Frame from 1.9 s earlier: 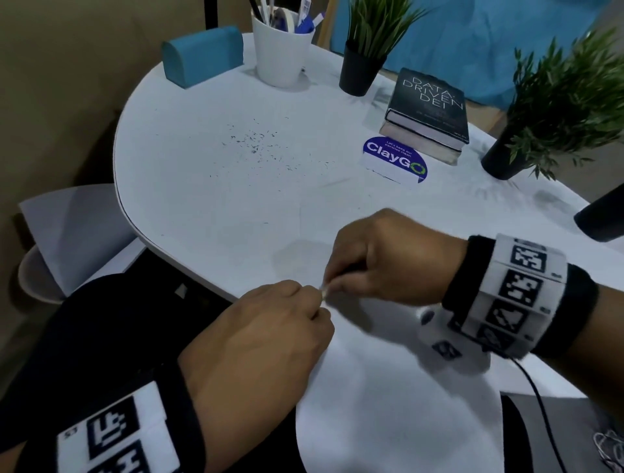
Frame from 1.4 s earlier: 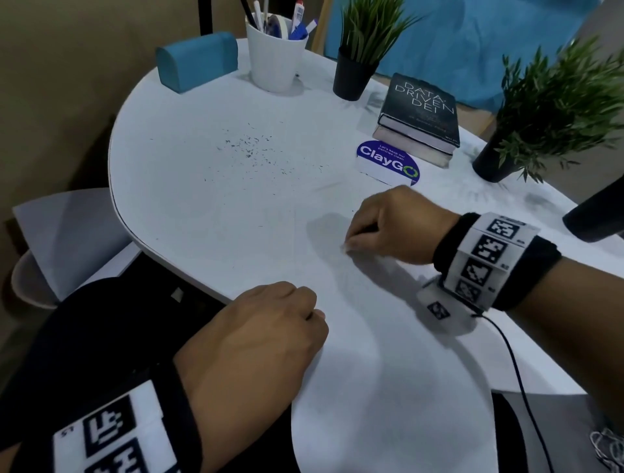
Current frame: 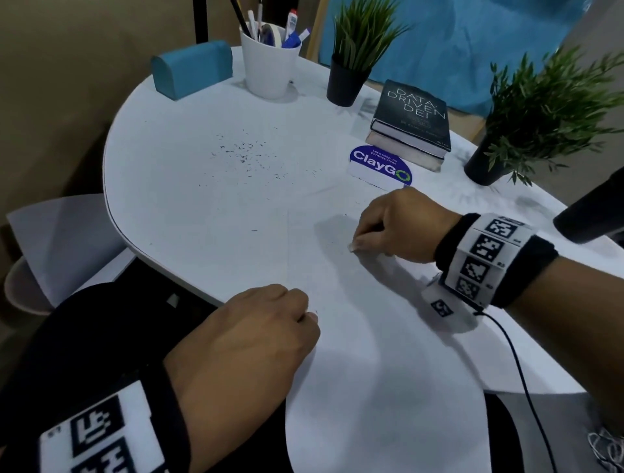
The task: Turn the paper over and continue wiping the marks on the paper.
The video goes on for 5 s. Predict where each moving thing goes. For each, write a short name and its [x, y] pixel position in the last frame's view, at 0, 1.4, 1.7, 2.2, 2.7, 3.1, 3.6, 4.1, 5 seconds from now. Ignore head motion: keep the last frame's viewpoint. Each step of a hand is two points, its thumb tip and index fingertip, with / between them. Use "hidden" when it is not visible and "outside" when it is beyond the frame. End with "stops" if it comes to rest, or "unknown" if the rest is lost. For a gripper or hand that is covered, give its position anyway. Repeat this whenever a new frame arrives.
small white eraser: [352, 248] [331, 271] [325, 288] [336, 232] [356, 222] [343, 293] [361, 236] [341, 289] [369, 247]
left hand: [276, 330]/[289, 341] [297, 321]/[302, 342] [298, 318]/[300, 340] [291, 320]/[298, 345] [289, 322]/[297, 346] [314, 328]/[315, 354] [305, 322]/[307, 357] stops
right hand: [351, 244]/[357, 247] [337, 272]/[333, 271] [330, 287]/[328, 287] [337, 231]/[341, 232] [355, 223]/[345, 206] [348, 296]/[350, 292] [359, 236]/[367, 235] [344, 287]/[349, 283] [369, 247]/[381, 247]

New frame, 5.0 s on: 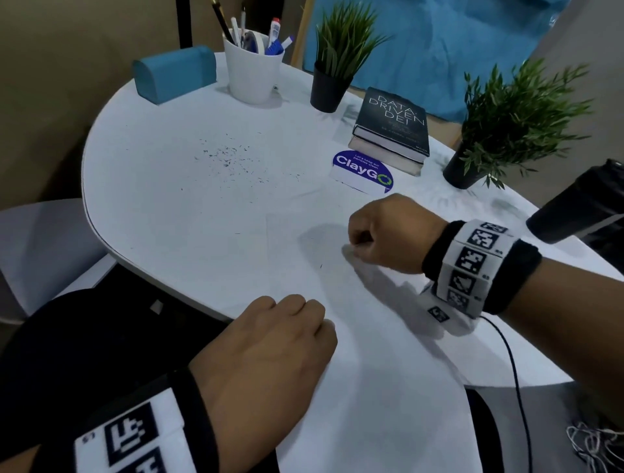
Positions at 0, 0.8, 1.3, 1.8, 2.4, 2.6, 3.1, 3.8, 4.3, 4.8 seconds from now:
small white eraser: [351, 249] [330, 297] [359, 250] [331, 269] [353, 246] [356, 249] [370, 251] [362, 250] [344, 297] [370, 251]
left hand: [288, 323]/[291, 358] [288, 328]/[294, 359] [282, 329]/[293, 358] [278, 332]/[295, 356] [276, 329]/[292, 358] [284, 344]/[319, 334] [300, 340]/[313, 363] [299, 349]/[316, 360] stops
right hand: [351, 249]/[363, 249] [336, 295]/[345, 296] [360, 250]/[373, 251] [332, 267]/[341, 268] [353, 244]/[362, 245] [355, 248]/[365, 248] [374, 251]/[384, 251] [361, 246]/[375, 247] [345, 300]/[350, 296] [370, 247]/[383, 249]

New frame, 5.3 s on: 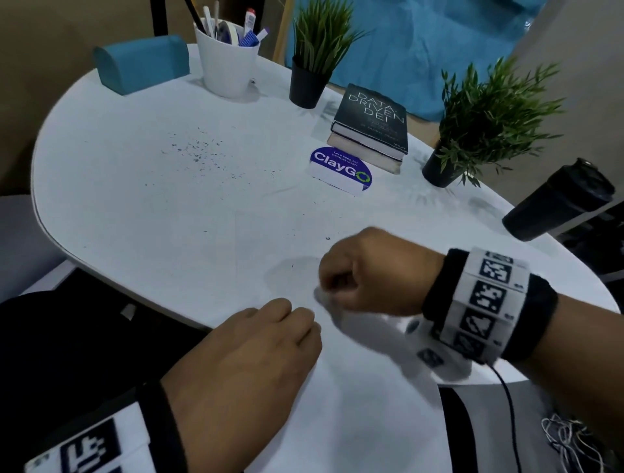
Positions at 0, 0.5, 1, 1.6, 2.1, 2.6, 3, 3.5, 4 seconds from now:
small white eraser: [326, 295] [347, 254] [328, 299] [355, 259] [339, 302] [365, 253] [364, 259] [358, 291] [369, 259]
left hand: [266, 351]/[287, 358] [267, 351]/[288, 362] [288, 338]/[300, 358] [292, 335]/[300, 353] [288, 338]/[300, 352] [288, 340]/[298, 354] [289, 338]/[300, 354] [291, 338]/[299, 354] [294, 336]/[303, 350]
right hand: [331, 293]/[339, 294] [347, 256]/[356, 256] [330, 300]/[337, 298] [349, 261]/[362, 261] [342, 301]/[347, 296] [363, 252]/[375, 251] [362, 259]/[374, 259] [359, 294]/[364, 290] [369, 259]/[377, 258]

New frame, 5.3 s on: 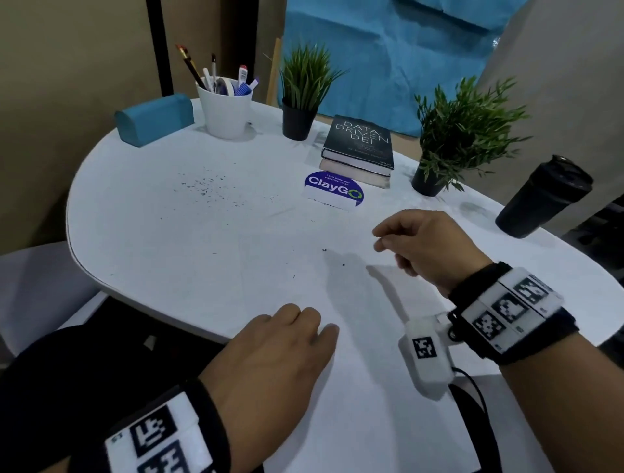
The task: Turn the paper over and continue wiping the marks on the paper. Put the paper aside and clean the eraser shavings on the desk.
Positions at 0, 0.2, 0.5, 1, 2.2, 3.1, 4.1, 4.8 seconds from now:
white sheet of paper: [343, 330] [343, 320] hidden hidden [345, 115] [339, 105] [361, 98] [493, 229]
left hand: [271, 359]/[309, 346] [262, 365]/[297, 341] unknown
right hand: [388, 243]/[376, 238] [447, 307]/[448, 303] unknown

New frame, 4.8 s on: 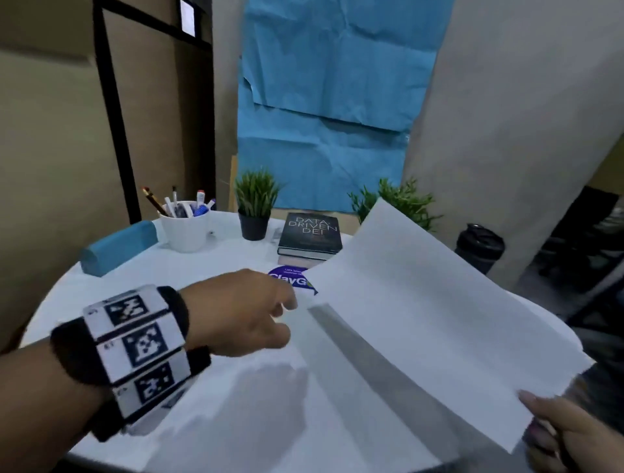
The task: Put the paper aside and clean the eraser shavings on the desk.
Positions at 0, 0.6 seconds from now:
white sheet of paper: [429, 307] [498, 383]
left hand: [292, 329]/[300, 307] outside/[457, 418]
right hand: [511, 394]/[530, 409] outside

